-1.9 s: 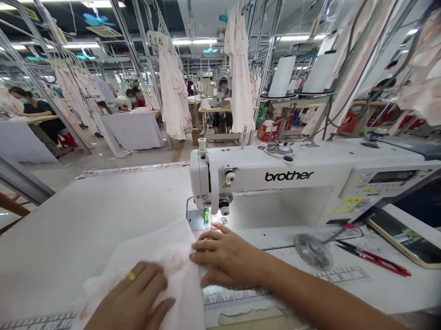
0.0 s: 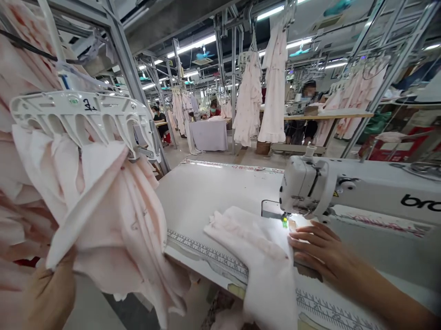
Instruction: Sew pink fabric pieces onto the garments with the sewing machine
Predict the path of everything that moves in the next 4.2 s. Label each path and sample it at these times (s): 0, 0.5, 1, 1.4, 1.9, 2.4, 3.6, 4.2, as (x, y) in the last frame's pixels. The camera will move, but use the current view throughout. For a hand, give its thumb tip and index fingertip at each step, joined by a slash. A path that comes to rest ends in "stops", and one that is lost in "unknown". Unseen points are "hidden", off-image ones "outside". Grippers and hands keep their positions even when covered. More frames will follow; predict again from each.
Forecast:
pink floral garment: (120, 203) (150, 211) (186, 220) (179, 216) (195, 228) (215, 231) (233, 216) (228, 214)
right hand: (298, 256)/(287, 246) outside/(216, 327) (261, 267)/(254, 259) (239, 300)/(238, 302) (274, 236)/(261, 232) (313, 282)/(285, 256) (293, 258)/(295, 255) (293, 253)/(295, 255)

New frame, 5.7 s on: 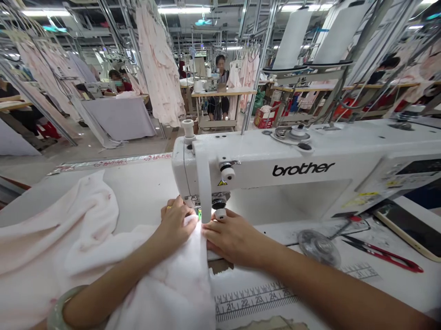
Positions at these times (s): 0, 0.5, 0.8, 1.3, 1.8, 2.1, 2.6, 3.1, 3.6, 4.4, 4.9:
pink fabric piece: (141, 234) (146, 230) hidden hidden hidden hidden hidden hidden (186, 284) (194, 298) (195, 308)
pink floral garment: (103, 261) (118, 251) (116, 258) (106, 267) (107, 259) (113, 258) (101, 263) (112, 253) (112, 251) (108, 250) (114, 253)
right hand: (204, 244)/(206, 238) (206, 240)/(205, 233) (207, 241)/(208, 231) (208, 277)/(221, 264) (203, 320)/(211, 315) (210, 305)/(220, 309) (210, 283)/(219, 286) (210, 312)/(217, 309) outside/(216, 306) (209, 255)/(194, 259) (216, 278)/(222, 274)

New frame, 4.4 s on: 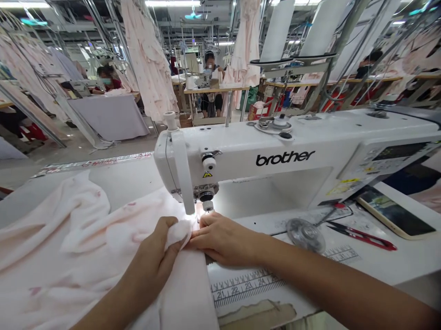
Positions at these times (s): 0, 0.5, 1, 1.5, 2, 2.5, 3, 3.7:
pink fabric piece: (185, 289) (186, 298) (187, 299) (190, 292) (188, 283) (191, 285) stops
pink floral garment: (93, 247) (100, 251) (102, 249) (94, 249) (98, 248) (99, 247) (105, 248) (112, 239)
left hand: (178, 236)/(180, 229) (189, 240)/(183, 237) (182, 249)/(192, 251) (185, 234)/(191, 241) (182, 217)/(179, 225) (186, 215)/(177, 231) (183, 237)/(193, 243) (179, 245)/(204, 236)
right hand: (199, 247)/(184, 252) (207, 268)/(212, 265) (207, 268)/(211, 269) (207, 252)/(211, 253) (200, 230)/(192, 225) (201, 233)/(197, 233) (204, 236)/(211, 239) (206, 235)/(202, 233)

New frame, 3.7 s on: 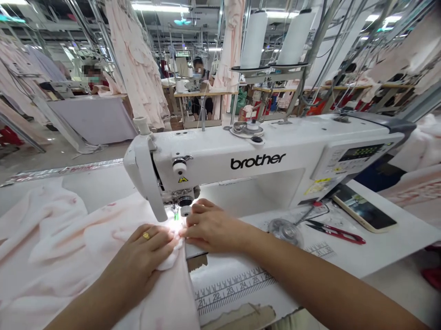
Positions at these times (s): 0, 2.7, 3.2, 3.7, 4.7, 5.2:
pink floral garment: (83, 252) outside outside outside (36, 290) (66, 254)
right hand: (188, 240)/(185, 239) outside outside outside outside (183, 328)/(196, 324)

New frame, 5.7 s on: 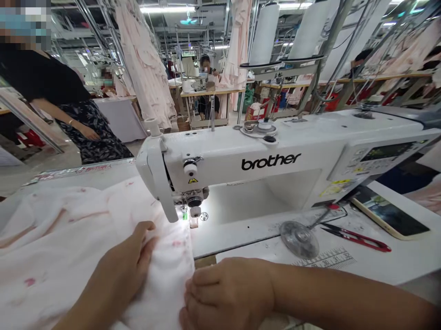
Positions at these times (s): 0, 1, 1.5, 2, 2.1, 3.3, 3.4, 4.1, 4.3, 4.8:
pink fabric piece: hidden hidden hidden (186, 295) (179, 288) (172, 293) (172, 292) (175, 298) stops
pink floral garment: (86, 247) (90, 248) (92, 251) (86, 247) (90, 240) (88, 246) (89, 245) (98, 243) (98, 243) (92, 241)
left hand: (148, 240)/(150, 234) (159, 239)/(148, 247) (159, 247)/(171, 229) (161, 220)/(178, 213) (163, 212)/(169, 218) (174, 238)/(166, 251) (173, 237)/(168, 252) (175, 246)/(184, 245) (176, 250)/(188, 245) (175, 252)/(191, 247)
right hand: outside/(186, 315) (188, 275)/(191, 270) (190, 272)/(199, 274) (186, 246)/(192, 250) (186, 238)/(190, 243) (197, 243)/(193, 245) (197, 243)/(193, 246) (198, 252)/(201, 252) (198, 251)/(203, 253) (194, 248)/(194, 242)

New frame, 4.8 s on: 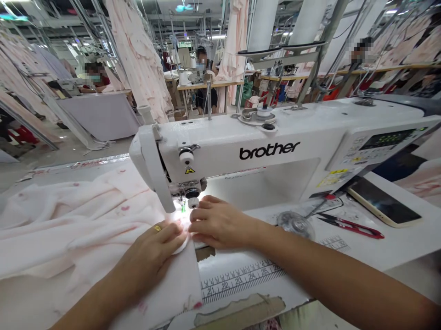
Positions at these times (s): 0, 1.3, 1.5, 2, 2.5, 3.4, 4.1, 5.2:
pink fabric piece: (176, 286) (173, 264) (173, 256) (164, 255) hidden hidden hidden hidden
pink floral garment: (90, 234) (84, 229) (72, 230) (68, 235) (71, 242) (78, 233) (79, 235) (65, 230)
left hand: (174, 244)/(190, 239) (171, 229)/(186, 227) (170, 225)/(185, 222) (142, 242)/(159, 231) (171, 255)/(187, 247) (174, 241)/(180, 246) (177, 248)/(184, 249) (167, 231)/(183, 217)
right hand: (193, 239)/(193, 234) (192, 229)/(190, 220) (191, 229)/(192, 221) (193, 264)/(197, 259) (198, 282)/(203, 272) (198, 277)/(199, 266) (195, 259)/(191, 253) (187, 238)/(184, 217)

